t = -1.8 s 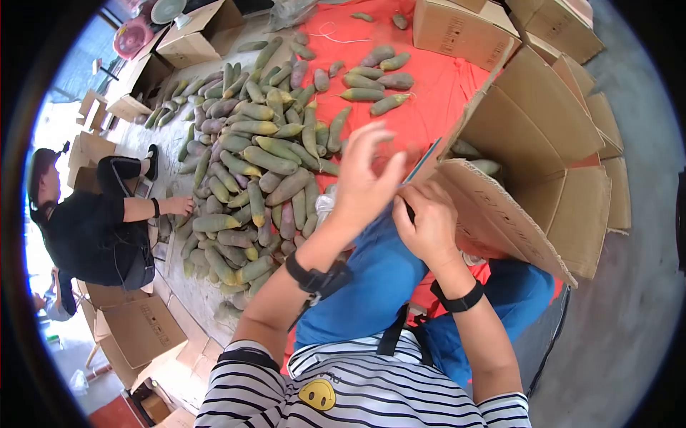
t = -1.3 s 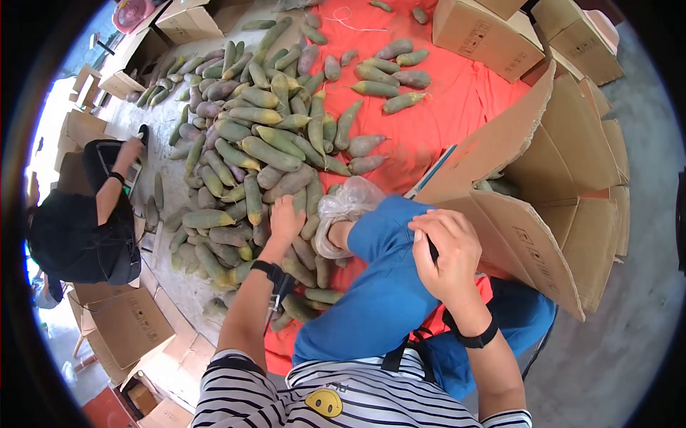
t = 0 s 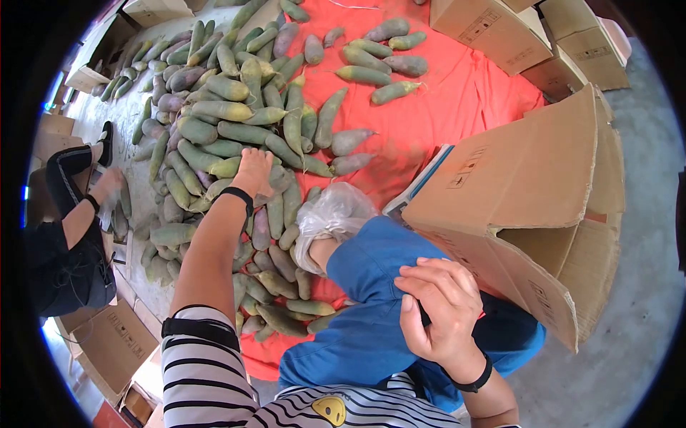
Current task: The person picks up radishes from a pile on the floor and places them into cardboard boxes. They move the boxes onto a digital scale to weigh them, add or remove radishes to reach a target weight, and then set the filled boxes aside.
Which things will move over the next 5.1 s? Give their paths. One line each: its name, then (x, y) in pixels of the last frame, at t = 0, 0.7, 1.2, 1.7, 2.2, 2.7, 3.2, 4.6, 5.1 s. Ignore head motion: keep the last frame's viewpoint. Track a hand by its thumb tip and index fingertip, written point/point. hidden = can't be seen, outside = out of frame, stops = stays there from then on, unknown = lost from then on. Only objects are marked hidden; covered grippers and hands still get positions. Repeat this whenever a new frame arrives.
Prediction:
pair of green radishes: (266, 180) (261, 210) (488, 136) (526, 220) stops
thick brownish-green radish: (265, 196) (265, 196) (265, 196) (265, 196) (265, 196) (265, 196) (265, 196) (254, 241) (593, 359)
left hand: (266, 192)/(266, 156) (290, 239)/(264, 198) unknown
right hand: (410, 298)/(406, 284) (434, 321)/(442, 317) (462, 329)/(472, 323) (465, 323)/(470, 314) (437, 325)/(443, 315) (438, 322)/(448, 313) (457, 312)/(456, 306) (454, 313)/(454, 309) (460, 314)/(458, 307)

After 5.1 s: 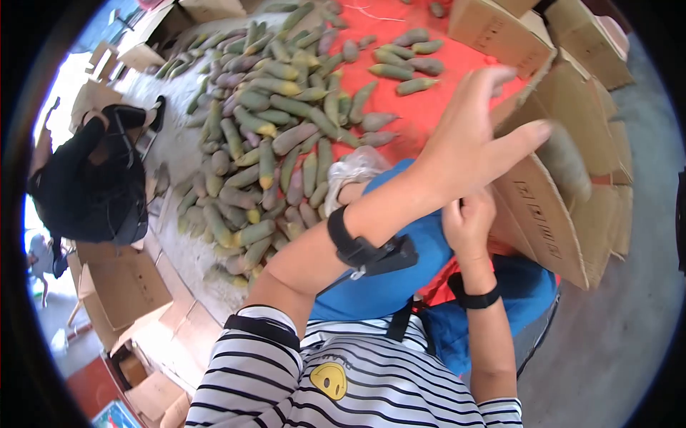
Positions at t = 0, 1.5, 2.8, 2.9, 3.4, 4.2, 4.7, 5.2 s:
green radish with yellow tip: (255, 231) (318, 190) (561, 210) hidden hidden hidden hidden hidden
left hand: (543, 138)/(504, 73) (296, 197)/(278, 174) (456, 253)/(461, 204) (457, 254)/(464, 207) unknown
right hand: (451, 186)/(448, 181) (453, 184)/(455, 183) (427, 202)/(438, 181) (428, 201)/(440, 180) (430, 198)/(442, 177) (440, 203)/(456, 177) (447, 270)/(461, 242) outside

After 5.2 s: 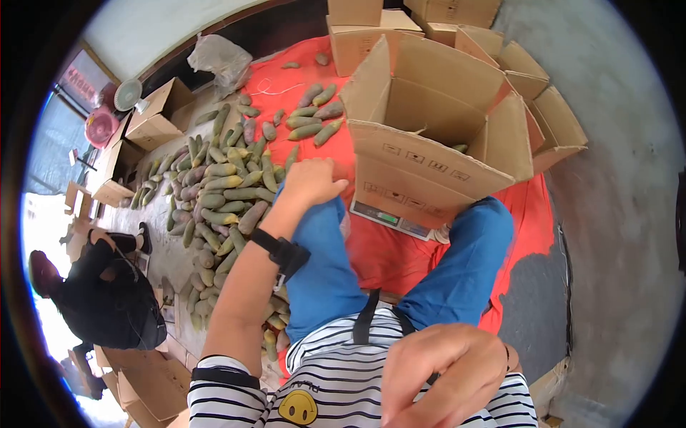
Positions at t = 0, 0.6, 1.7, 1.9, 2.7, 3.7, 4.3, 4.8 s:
open cardboard box with radishes: (429, 134) (429, 134) (429, 134) (429, 134) (436, 129) (543, 371) (529, 355) (529, 355)
open empty cardboard box: (550, 126) (550, 126) (550, 126) (550, 126) (550, 126) (550, 126) (550, 126) (525, 127)
left hand: (343, 184)/(326, 170) (331, 179)/(313, 169) (344, 176)/(327, 163) (339, 156)/(333, 152) (373, 93)/(365, 99) (554, 291)/(547, 280) (325, 188)/(314, 175) (324, 175)/(312, 169)
right hand: outside (564, 334)/(527, 351) (491, 306)/(483, 311) (508, 293)/(499, 301) (521, 147)/(525, 155) (549, 413)/(545, 420) (574, 235)/(574, 236) (544, 135)/(554, 127)

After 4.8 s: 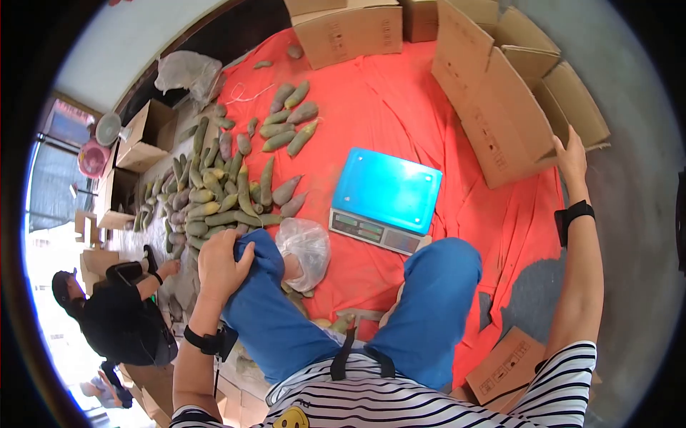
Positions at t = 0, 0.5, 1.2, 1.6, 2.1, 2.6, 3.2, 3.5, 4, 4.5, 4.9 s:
open empty cardboard box: (531, 123) (526, 136) (536, 213) (511, 180) (376, 148) (380, 154) (388, 146) (394, 150) (393, 147) (391, 158) (391, 158)
left hand: (250, 246)/(238, 240) (243, 246)/(232, 239) (244, 257)/(234, 250) (233, 263)/(223, 258) (231, 266)/(220, 263) (232, 266)/(221, 262) (230, 268)/(219, 265) (227, 268)/(218, 265) (234, 266)/(224, 261) (224, 270)/(214, 266) (210, 278)/(201, 275)
right hand: (557, 136)/(570, 125) (572, 183)/(575, 176) (572, 233)/(577, 229) (539, 297)/(552, 297) (380, 270)/(383, 265) (360, 275)/(362, 272) (362, 259)/(363, 255) (361, 259)/(372, 255) (349, 252)/(363, 249) (404, 304)/(403, 295) (449, 285)/(452, 278)

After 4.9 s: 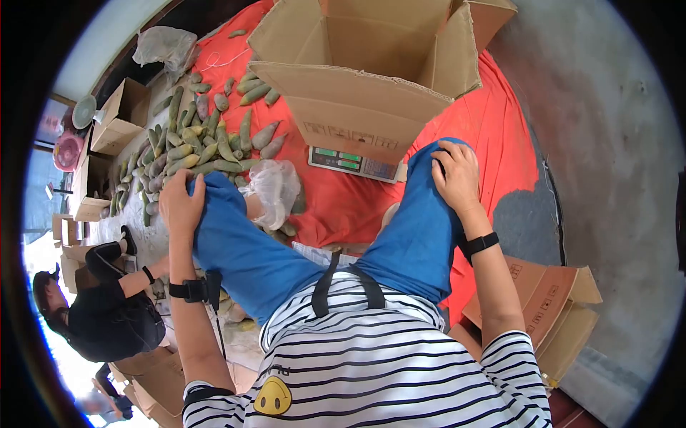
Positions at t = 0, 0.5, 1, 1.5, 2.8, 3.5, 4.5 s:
open empty cardboard box: (367, 75) (367, 75) (367, 75) (367, 75) (365, 62) (362, 67) (379, 63)
dark green radish: (298, 200) (298, 200) (298, 200) hidden outside hidden hidden
left hand: (200, 176)/(190, 176) (204, 165)/(199, 167) (246, 104)/(243, 107) (234, 108)/(233, 105) (253, 60)/(238, 47) (272, 55)/(258, 50) (275, 67)/(267, 68)
right hand: (436, 162)/(438, 156) (436, 161)/(438, 157) (332, 189)/(338, 186) (284, 200)/(287, 192) outside (297, 69)/(314, 76) (387, 108)/(383, 97)

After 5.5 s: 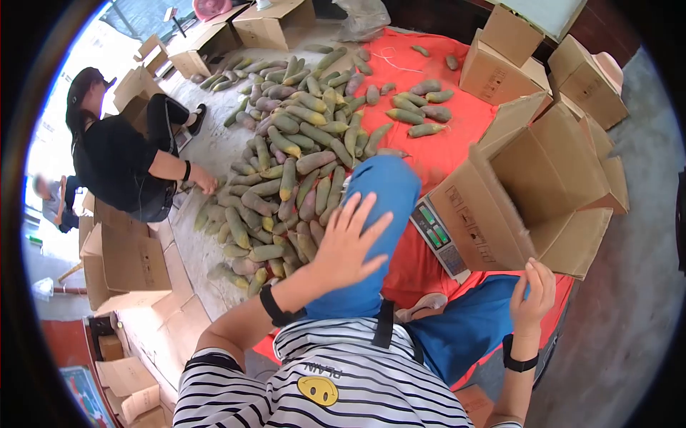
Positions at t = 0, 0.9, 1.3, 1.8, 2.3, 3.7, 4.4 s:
open empty cardboard box: (525, 198) (525, 198) (525, 198) (525, 198) (525, 198) (525, 198) (528, 161)
left hand: (381, 256)/(390, 217) (383, 338)/(405, 302) (310, 229)/(303, 219) (300, 244)/(296, 230) (298, 243)/(296, 236) (286, 271)/(284, 266) (297, 276)/(290, 268)
right hand: (524, 272)/(528, 267) (512, 292)/(523, 283) (510, 285)/(517, 277) (438, 216)/(439, 203) (436, 210)/(439, 202) (447, 215)/(449, 210) (506, 199)/(507, 193)

